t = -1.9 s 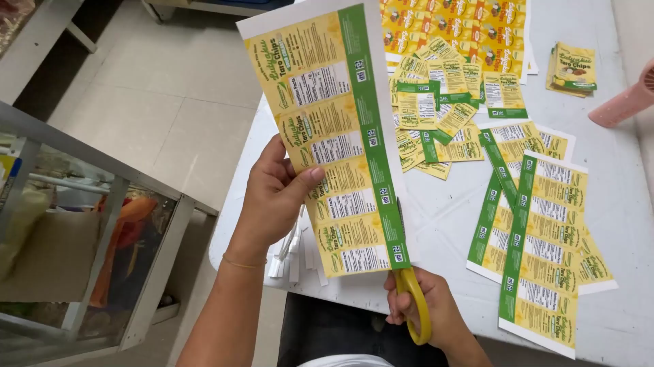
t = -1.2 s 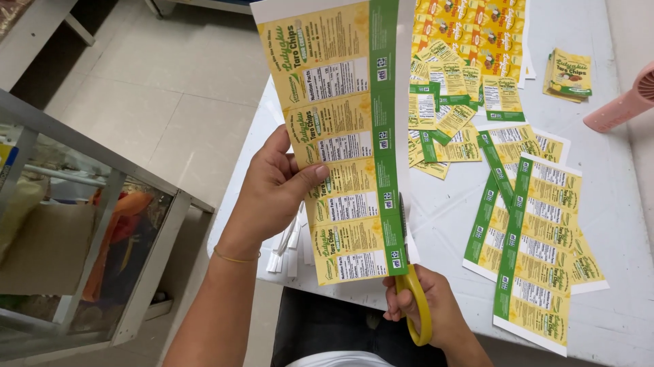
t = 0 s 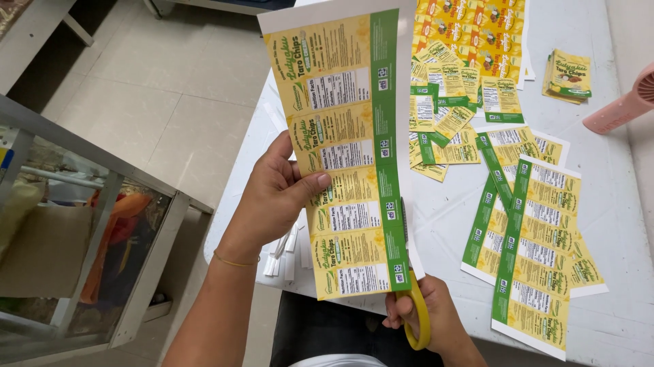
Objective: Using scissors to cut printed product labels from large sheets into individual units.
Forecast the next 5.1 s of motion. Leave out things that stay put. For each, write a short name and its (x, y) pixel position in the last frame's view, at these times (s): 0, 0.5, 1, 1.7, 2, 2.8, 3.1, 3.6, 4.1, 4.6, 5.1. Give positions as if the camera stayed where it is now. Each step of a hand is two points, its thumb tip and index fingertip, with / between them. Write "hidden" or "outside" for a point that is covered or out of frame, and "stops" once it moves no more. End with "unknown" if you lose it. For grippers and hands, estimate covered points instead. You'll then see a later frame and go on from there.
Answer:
yellow and green taro chips label strip: (343, 155) (346, 164) (343, 170) (346, 180) (346, 180) (358, 201) (359, 200) (358, 200) (353, 201) (357, 219) (358, 218)
yellow-handled scissors: (413, 282) (413, 280) (412, 296) (411, 279) (411, 279) (413, 280) (413, 278) (414, 277) (408, 276) stops
left hand: (329, 176)/(326, 137) (330, 181)/(328, 144) (327, 184)/(326, 149) (330, 194)/(327, 151) (330, 195)/(327, 152) (338, 209)/(339, 166) (338, 210)/(338, 170) (341, 214)/(341, 163) (340, 178)/(339, 151) (345, 196)/(340, 165) (348, 192)/(346, 164)
right hand: (402, 303)/(383, 296) (398, 303)/(381, 285) (370, 311)/(365, 273) (379, 300)/(379, 282) (380, 300)/(380, 287) (384, 293)/(379, 283) (384, 290)/(380, 286) (388, 291)/(380, 286) (387, 296)/(376, 283) (384, 283)/(380, 283) (387, 282)/(383, 283)

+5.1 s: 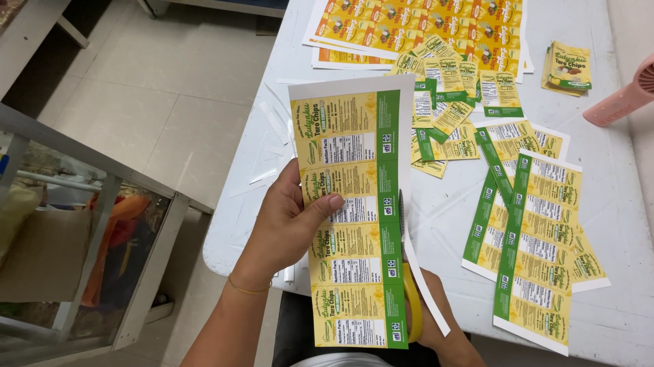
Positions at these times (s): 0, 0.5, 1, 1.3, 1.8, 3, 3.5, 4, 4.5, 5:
yellow and green taro chips label strip: (354, 220) (354, 221) (357, 241) (355, 241) (355, 240) (354, 256) (356, 269) (356, 268) (354, 274) (353, 280)
left hand: (343, 193)/(341, 165) (345, 196)/(341, 168) (346, 214)/(344, 182) (343, 215)/(342, 181) (344, 215)/(342, 183) (341, 232)/(338, 191) (344, 243)/(341, 203) (345, 242)/(341, 202) (346, 218)/(349, 197) (343, 224)/(347, 211)
right hand: (386, 282)/(382, 284) (387, 279)/(385, 284) (387, 274)/(387, 281) (386, 272)/(388, 280) (385, 273)/(390, 280) (387, 268)/(386, 277) (383, 275)/(377, 265) (388, 256)/(379, 266) stops

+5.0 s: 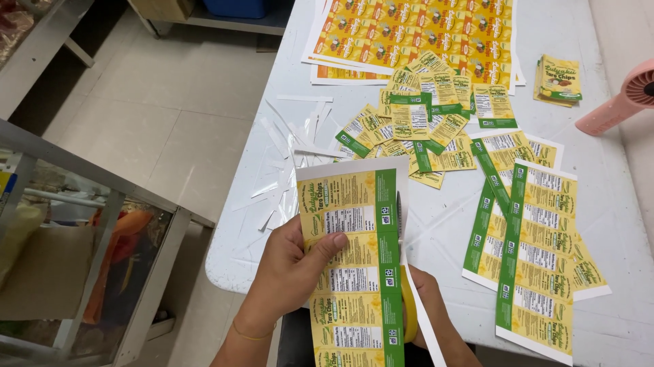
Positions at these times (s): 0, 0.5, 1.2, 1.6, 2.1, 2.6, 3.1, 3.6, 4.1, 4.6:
yellow and green taro chips label strip: (354, 292) (356, 297) (355, 304) (355, 311) (327, 304) (231, 280) (247, 265) (264, 229) (172, 212) (189, 220)
yellow-handled scissors: (405, 277) (406, 279) (405, 277) (406, 273) (376, 255) (307, 215) (388, 186) (432, 166) (371, 266) (353, 264)
left hand: (343, 236)/(346, 224) (345, 243)/(348, 232) (344, 252)/(348, 241) (346, 261)/(349, 252) (312, 253)/(317, 240) (216, 230)/(208, 217) (245, 233)/(241, 204) (305, 285)/(297, 239) (233, 211)/(198, 188) (247, 217)/(223, 196)
right hand: (386, 271)/(382, 282) (383, 277)/(381, 286) (387, 271)/(381, 281) (375, 284)/(375, 278) (350, 266)/(349, 265) (323, 194)/(294, 241) (351, 222)/(360, 198) (382, 185)/(404, 177) (378, 297)/(346, 278) (356, 290)/(331, 272)

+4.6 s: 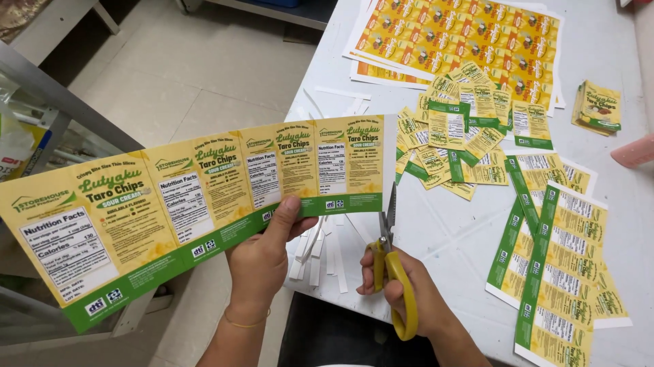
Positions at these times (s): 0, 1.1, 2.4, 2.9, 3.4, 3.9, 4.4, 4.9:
yellow and green taro chips label strip: (235, 196) (235, 202) (233, 204) (231, 203) (231, 205) stops
left hand: (294, 200)/(268, 176) (294, 210)/(272, 187) (293, 212)/(264, 186) (292, 213)/(265, 187) (291, 214)/(262, 187) (293, 214)/(263, 187) (293, 215)/(269, 190) (292, 216)/(269, 190)
right hand: (398, 287)/(361, 267) (397, 288)/(357, 264) (395, 288)/(354, 265) (396, 290)/(354, 265) (394, 288)/(354, 265) (388, 290)/(356, 270) (382, 288)/(358, 271) (368, 285)/(361, 273)

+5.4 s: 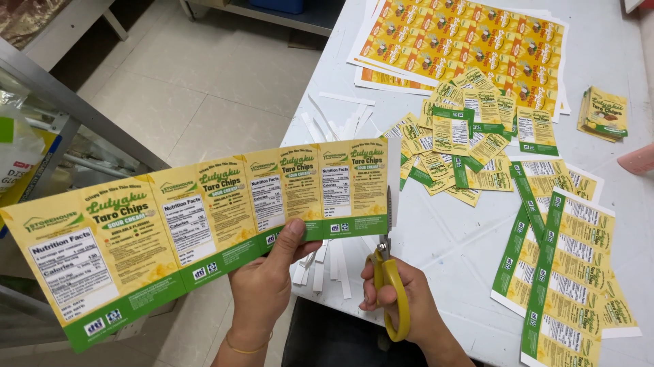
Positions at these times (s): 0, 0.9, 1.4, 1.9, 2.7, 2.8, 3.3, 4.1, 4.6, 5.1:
yellow and green taro chips label strip: (238, 219) (249, 230) (257, 240) (256, 242) (252, 250) (248, 250) (202, 261) (374, 169) (402, 98) (421, 126)
yellow-handled scissors: (386, 265) (393, 263) (399, 266) (398, 264) (395, 262) (390, 259) (360, 258) (513, 199) (483, 230) (477, 219)
left hand: (299, 226)/(277, 201) (310, 239)/(285, 209) (314, 249)/(295, 223) (314, 250)/(290, 222) (308, 258)/(281, 226) (303, 258)/(275, 225) (255, 261)/(220, 236) (414, 194)/(394, 169) (419, 125)/(419, 140) (442, 156)/(450, 160)
right hand: (389, 295)/(363, 278) (380, 289)/(372, 277) (395, 290)/(369, 270) (386, 289)/(371, 267) (384, 286)/(362, 258) (375, 280)/(357, 257) (369, 269)/(344, 283) (464, 217)/(476, 210) (499, 250)/(440, 236) (502, 247)/(438, 227)

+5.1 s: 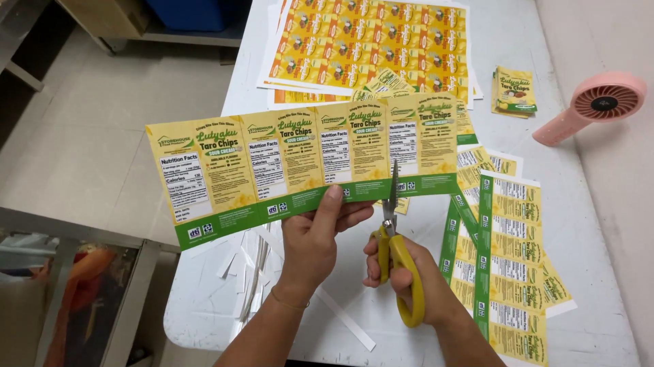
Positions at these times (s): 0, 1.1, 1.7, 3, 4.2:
yellow and green taro chips label strip: (315, 161) (298, 176) (297, 181) stops
yellow-handled scissors: (392, 243) (380, 253) stops
left hand: (339, 190)/(356, 187) (321, 202)/(344, 198) (320, 207)/(345, 209) stops
right hand: (409, 278)/(364, 252) (396, 290)/(354, 265) (397, 294)/(352, 267) (387, 290)/(353, 269) (376, 285)/(358, 269)

